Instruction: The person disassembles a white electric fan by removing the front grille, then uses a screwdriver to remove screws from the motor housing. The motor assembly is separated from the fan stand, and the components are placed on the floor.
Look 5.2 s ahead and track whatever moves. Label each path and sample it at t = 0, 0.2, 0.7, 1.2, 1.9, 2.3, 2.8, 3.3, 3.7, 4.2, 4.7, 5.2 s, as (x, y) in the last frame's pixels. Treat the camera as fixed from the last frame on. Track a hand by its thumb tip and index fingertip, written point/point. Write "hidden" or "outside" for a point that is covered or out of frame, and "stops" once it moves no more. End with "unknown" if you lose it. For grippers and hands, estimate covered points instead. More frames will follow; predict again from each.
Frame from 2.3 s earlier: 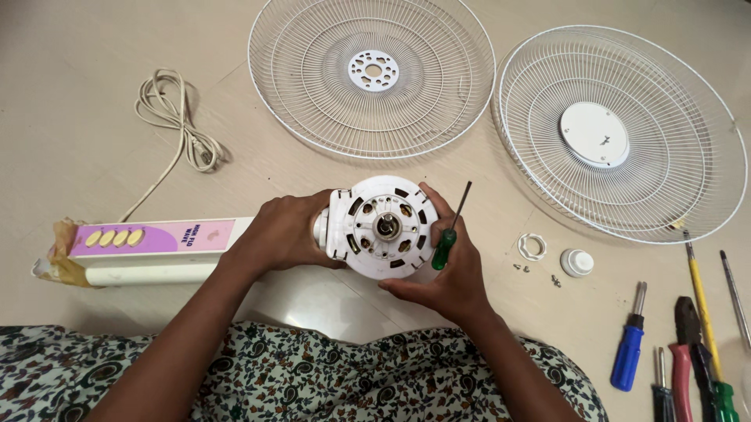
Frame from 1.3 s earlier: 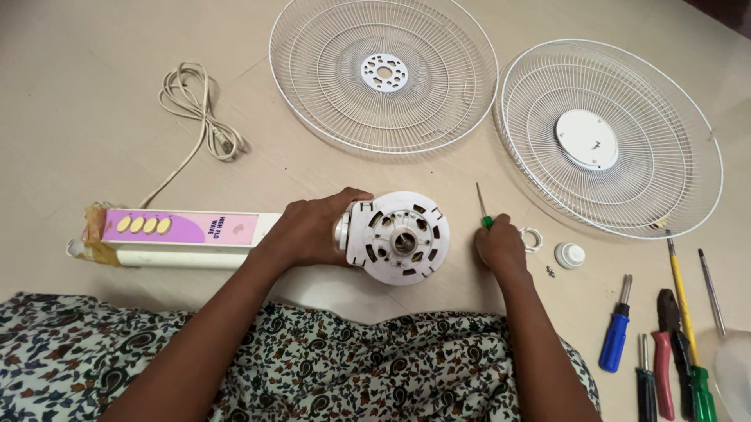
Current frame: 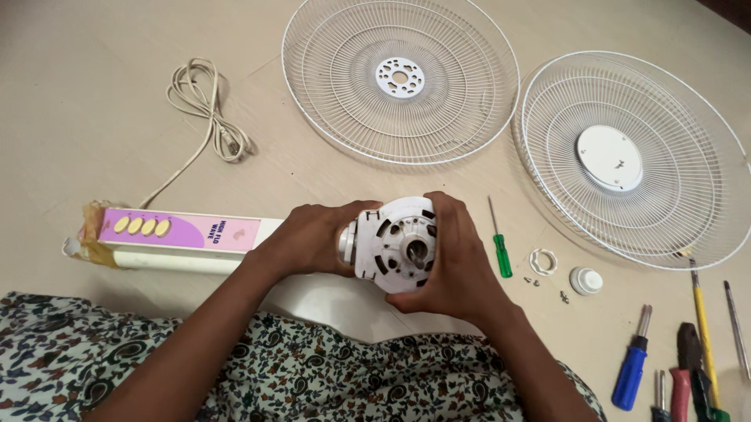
white fan body with motor and stand: (272, 243) (272, 242) (272, 240) (273, 238) (270, 234) (283, 225) (279, 226) (274, 238) (278, 235) (287, 202) (281, 186) (292, 181)
left hand: (362, 276)/(381, 205) (362, 275)/(379, 203) (359, 280)/(382, 205) (356, 281)/(381, 207) (361, 270)/(370, 203) (360, 246)/(354, 192) (362, 248)/(350, 195) (320, 281)/(338, 218) (320, 268)/(319, 220) (324, 226)/(333, 176) (287, 224)/(287, 162) (289, 211)/(292, 164)
right hand: (393, 291)/(426, 195) (394, 291)/(426, 193) (381, 299)/(431, 208) (375, 292)/(434, 202) (383, 280)/(435, 181) (412, 242)/(448, 157) (416, 252)/(442, 162) (408, 285)/(444, 186) (410, 287)/(454, 187) (415, 222)/(450, 170) (411, 200)/(430, 181) (431, 201)/(444, 179)

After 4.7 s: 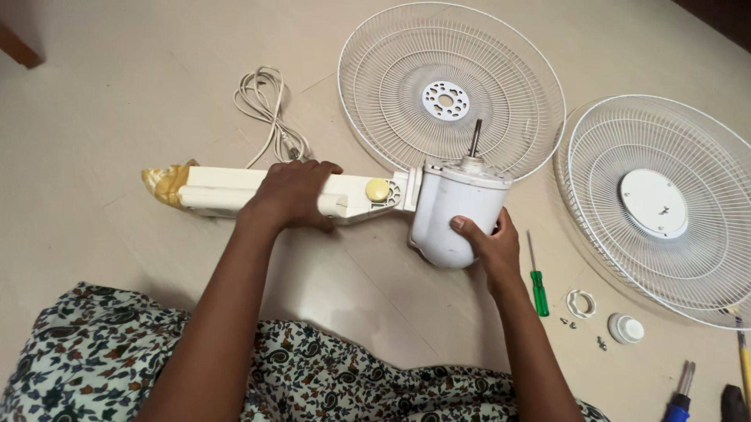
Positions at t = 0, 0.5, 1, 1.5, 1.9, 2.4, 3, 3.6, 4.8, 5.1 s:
white fan body with motor and stand: (331, 196) (342, 192) (366, 185) (369, 201) (358, 209) (361, 213) (364, 219) (334, 252) (341, 255) (350, 257)
small green-handled screwdriver: (537, 281) (537, 281) (537, 281) (537, 281) (537, 281) (537, 281) (537, 281) (537, 281) (538, 283) (646, 292)
left hand: (333, 234)/(337, 173) (338, 221)/(345, 177) (365, 207)/(378, 169) (368, 229)/(385, 175) (355, 244)/(369, 177) (347, 230)/(359, 178) (365, 227)/(355, 191) (381, 278)/(377, 219) (401, 269)/(396, 228) (409, 271)/(411, 231)
right hand: (456, 223)/(472, 206) (476, 226)/(486, 205) (543, 239)/(544, 200) (514, 269)/(533, 215) (533, 269)/(534, 232) (498, 238)/(509, 215) (497, 266)/(540, 188) (489, 262)/(510, 189) (532, 270)/(549, 257) (649, 271)/(650, 259)

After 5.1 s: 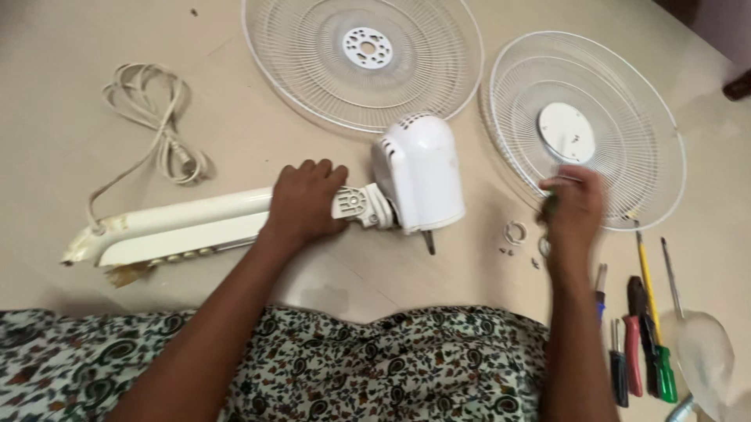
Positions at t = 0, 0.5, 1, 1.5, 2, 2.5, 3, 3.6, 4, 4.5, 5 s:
white fan body with motor and stand: (282, 215) (270, 205) (271, 212) (271, 214) (265, 217) (266, 215) (252, 214) (262, 214) (273, 217) stops
small green-handled screwdriver: (548, 206) (396, 228) (398, 236) (386, 221) (454, 251) (505, 274) (544, 291) (553, 312) stops
black-handled screwdriver: (617, 366) (617, 366) (617, 366) (617, 366) (617, 366) (617, 366) (617, 366) (605, 350) (434, 269) (383, 244) (374, 222)
left hand: (344, 220)/(340, 180) (363, 217)/(340, 178) (363, 222)/(343, 183) (365, 225)/(345, 183) (362, 223)/(345, 185) (361, 225)/(345, 182) (350, 224)/(333, 183) (363, 227)/(343, 184) stops
right hand: (549, 187)/(550, 177) (388, 234)/(402, 229) (393, 240)/(401, 234) (389, 225)/(410, 230) (379, 212)/(374, 197) (370, 209)/(390, 190) (533, 285)/(547, 292) (600, 346)/(607, 347) (444, 275)/(447, 268) (395, 243)/(408, 244) (385, 211)/(403, 223)

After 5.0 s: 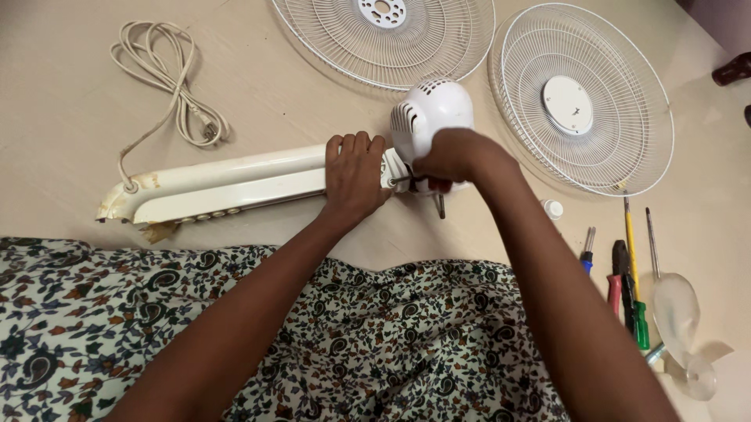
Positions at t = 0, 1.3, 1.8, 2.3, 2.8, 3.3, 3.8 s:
white fan body with motor and stand: (305, 173) (306, 172) (304, 174) (306, 171) (288, 167) (294, 163) (300, 174)
small green-handled screwdriver: (556, 274) (556, 274) (556, 274) (556, 274) (556, 274) (552, 263) (458, 210)
black-handled screwdriver: (417, 178) (411, 172) (408, 173) (405, 174) (587, 294) (591, 306) (591, 306)
left hand: (388, 190)/(379, 147) (391, 190)/(380, 146) (391, 180)/(382, 151) (393, 188)/(383, 146) (373, 188)/(360, 147) (373, 190)/(353, 145) (388, 188)/(373, 149)
right hand: (416, 173)/(432, 186) (423, 176)/(429, 161) (398, 169)/(397, 158) (420, 165)/(417, 158) (576, 294)/(587, 301) (522, 273)/(541, 269) (454, 221)/(444, 204)

